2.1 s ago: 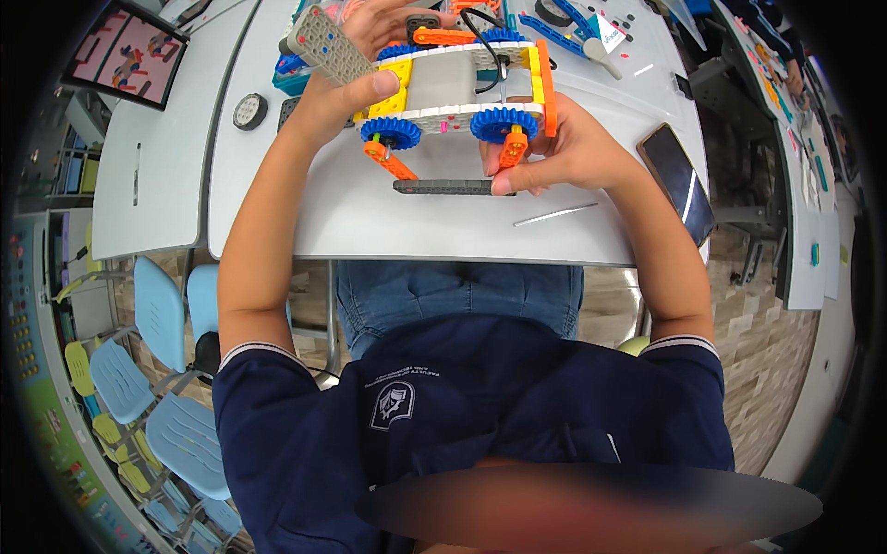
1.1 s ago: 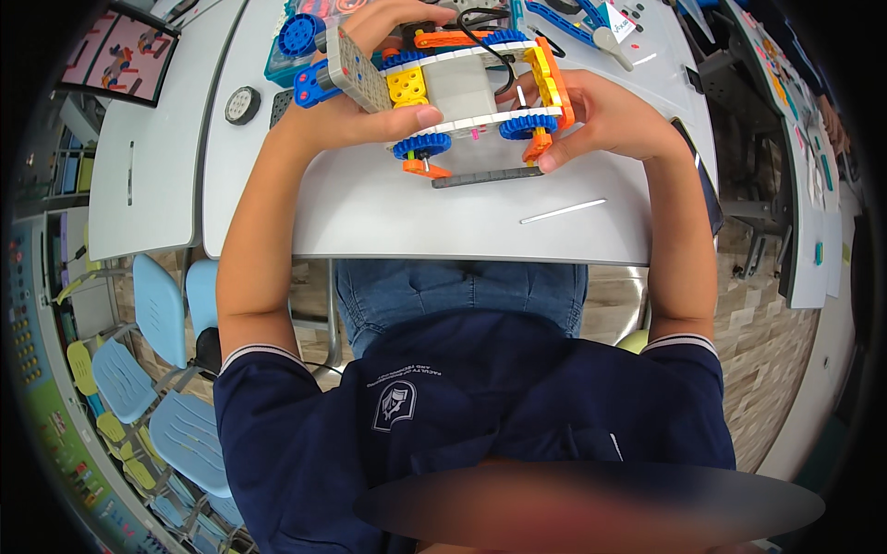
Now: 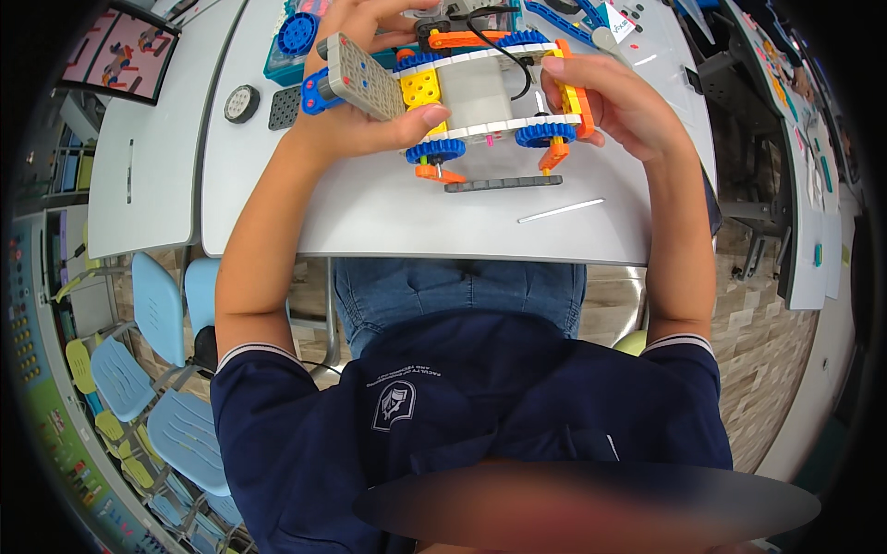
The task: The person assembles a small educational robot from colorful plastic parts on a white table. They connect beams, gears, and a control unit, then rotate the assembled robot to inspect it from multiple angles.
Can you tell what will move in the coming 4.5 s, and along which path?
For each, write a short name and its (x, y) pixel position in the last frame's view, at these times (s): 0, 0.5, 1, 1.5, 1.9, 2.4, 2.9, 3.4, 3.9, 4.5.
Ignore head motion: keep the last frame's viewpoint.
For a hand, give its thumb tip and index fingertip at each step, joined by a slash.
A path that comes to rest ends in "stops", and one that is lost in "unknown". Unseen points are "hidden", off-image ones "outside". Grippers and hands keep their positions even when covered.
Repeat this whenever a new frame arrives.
colorful plastic walking robot: (474, 94) (479, 95) (496, 92) (505, 108) (523, 103) (487, 109) (455, 129) (474, 125) (476, 125) (486, 119)
left hand: (430, 109)/outside (431, 117)/(435, 19) (421, 149)/(445, 10) (395, 69)/(415, 59) (408, 62)/(423, 67) (424, 77)/(443, 68) (448, 80)/(453, 84) (443, 85)/(435, 88) (444, 89)/(442, 87) (441, 87)/(449, 79)
right hand: (544, 60)/(554, 107) (553, 60)/(562, 105) (574, 50)/(575, 96) (597, 53)/(579, 97) (607, 44)/(595, 86) (575, 46)/(560, 94) (532, 69)/(523, 110) (530, 63)/(517, 89) (529, 56)/(516, 85) (590, 151)/(595, 140)

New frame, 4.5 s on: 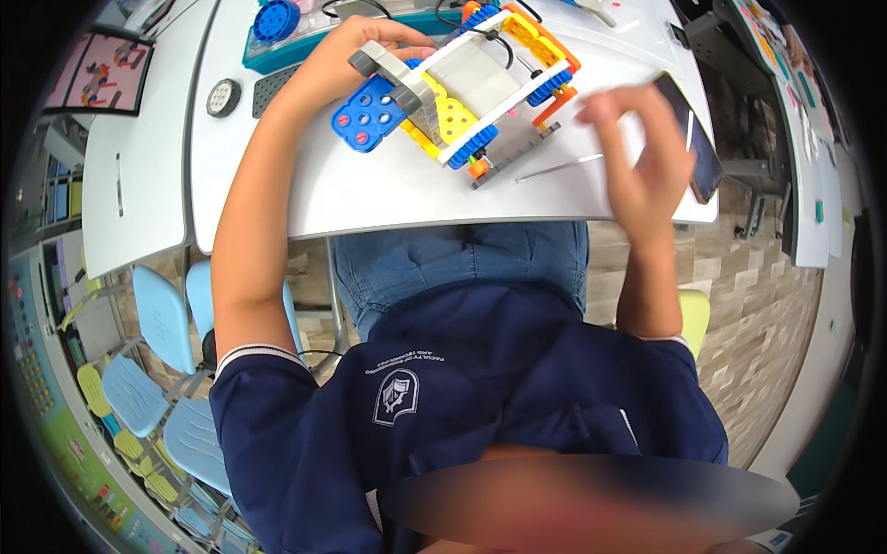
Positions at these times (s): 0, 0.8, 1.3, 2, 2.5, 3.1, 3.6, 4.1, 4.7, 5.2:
colorful plastic walking robot: (471, 86) (457, 85) (456, 89) (466, 83) (467, 141) (465, 138) (467, 139) (466, 133) (477, 83) (484, 63)
left hand: (422, 58)/(430, 50) (398, 53)/(415, 46) (398, 54)/(413, 47) (393, 70)/(408, 46) (414, 83)/(425, 25) (413, 85)/(424, 27) (418, 85)/(428, 27) (415, 84)/(429, 27) (396, 84)/(422, 26) (393, 83)/(420, 33)
right hand: (580, 103)/(584, 92) (487, 214)/(493, 172) (473, 218)/(513, 164) (480, 175)/(569, 77) (537, 157)/(543, 73) (527, 164)/(545, 69) (525, 166)/(544, 72) (512, 193)/(550, 66) (504, 178)/(568, 55) (508, 156)/(574, 47)

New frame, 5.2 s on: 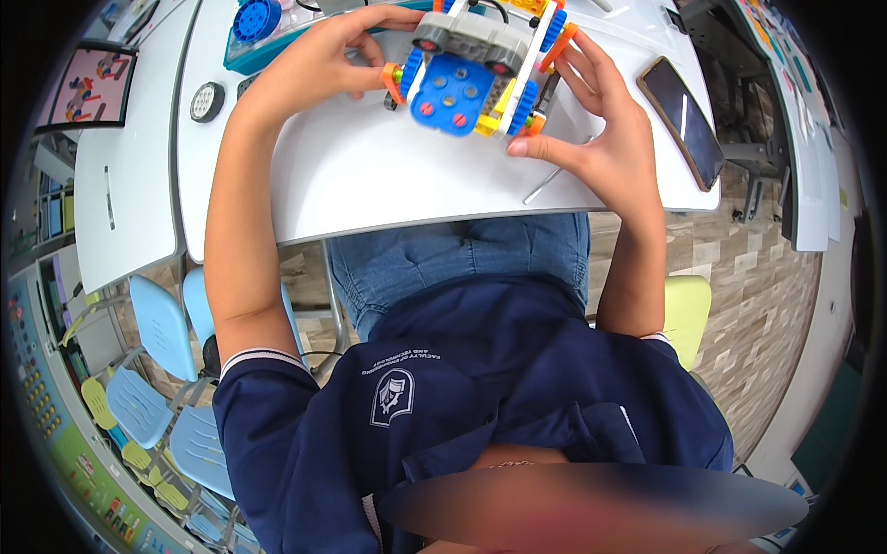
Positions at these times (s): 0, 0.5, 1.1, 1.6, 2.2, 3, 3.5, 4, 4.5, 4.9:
left hand: (382, 77)/(408, 24) (375, 59)/(388, 16) (387, 97)/(424, 10) (386, 138)/outside (375, 136)/outside (389, 128)/outside (389, 121)/outside (385, 122)/outside (388, 123)/outside (392, 124)/(413, 1)
right hand: (505, 149)/(570, 33) (515, 137)/(567, 43) (526, 145)/(538, 103) (531, 158)/(542, 119) (527, 159)/(531, 123) (531, 158)/(545, 117) (527, 150)/(545, 110) (528, 151)/(546, 111) unknown

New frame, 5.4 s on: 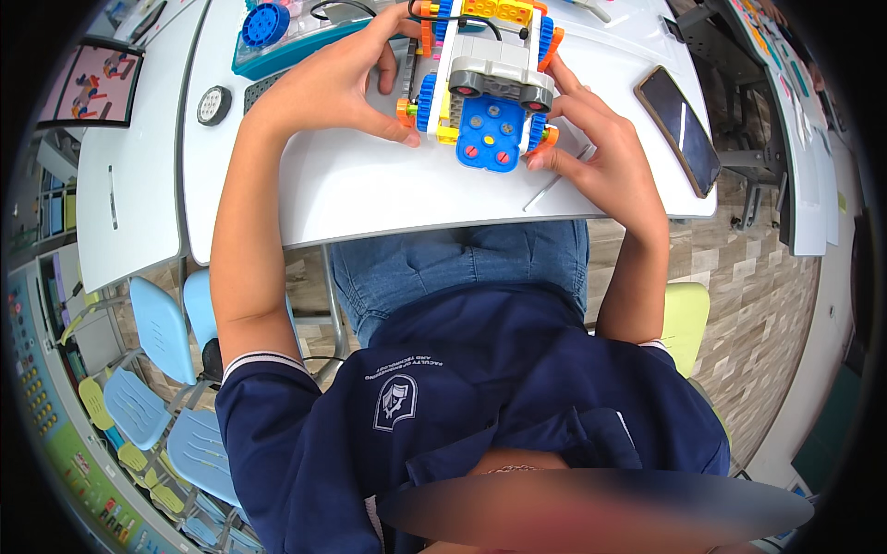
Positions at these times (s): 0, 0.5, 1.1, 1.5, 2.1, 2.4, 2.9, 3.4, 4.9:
thin metal axle rod: (556, 179) (556, 179) (556, 179) (556, 179) (556, 179) (556, 179) (556, 179) (556, 179) (632, 134)

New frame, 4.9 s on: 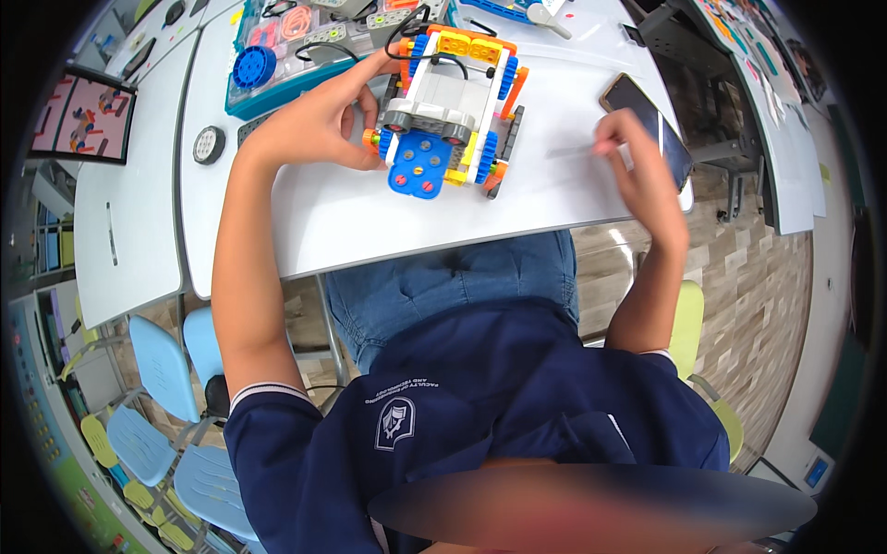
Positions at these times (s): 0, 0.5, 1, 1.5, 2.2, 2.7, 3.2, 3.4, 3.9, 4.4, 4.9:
colorful plastic walking robot: (446, 108) (430, 127) (419, 146) (412, 138) (425, 139) (426, 138) (417, 151) (417, 151) (427, 141) (442, 139) (424, 154)
left hand: (365, 163)/(391, 60) (352, 160)/(401, 71) (348, 161)/(409, 93) (370, 170)/(411, 93) (370, 165)/(410, 99) (364, 176)/(410, 98) (365, 182)/(413, 97) (364, 185)/(411, 99) (356, 173)/(413, 95) (358, 150)/(415, 104) (359, 160)/(408, 108)
right hand: (597, 145)/(599, 136) outside outside (463, 60)/(484, 80) (478, 82)/(499, 96) (475, 73)/(493, 94) (462, 81)/(484, 102) (461, 81)/(486, 102) (469, 76)/(490, 96) (482, 72)/(497, 91) (461, 77)/(481, 99)

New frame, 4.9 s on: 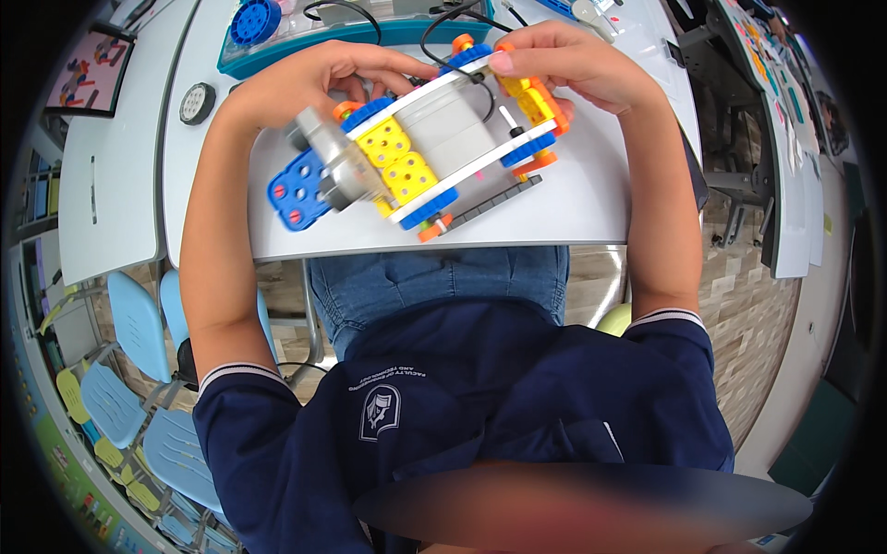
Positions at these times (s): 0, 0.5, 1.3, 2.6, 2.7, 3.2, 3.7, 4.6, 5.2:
colorful plastic walking robot: (434, 138) (475, 117) (464, 123) (483, 114) (490, 106) (473, 116) (468, 117) (459, 123) (472, 111)
left hand: (361, 134)/(423, 84) (353, 127)/(413, 84) (357, 133)/(419, 92) (369, 124)/(415, 88) (378, 127)/(406, 90) (369, 135)/(414, 86) (358, 128)/(419, 90) (371, 135)/(420, 93) (362, 120)/(417, 86)
right hand: (492, 62)/(506, 88) (521, 49)/(523, 60) (508, 56)/(515, 70) (518, 39)/(526, 65) (522, 33)/(528, 61) (510, 50)/(509, 55) (508, 50)/(512, 62) (503, 53)/(508, 71) (505, 42)/(515, 62)

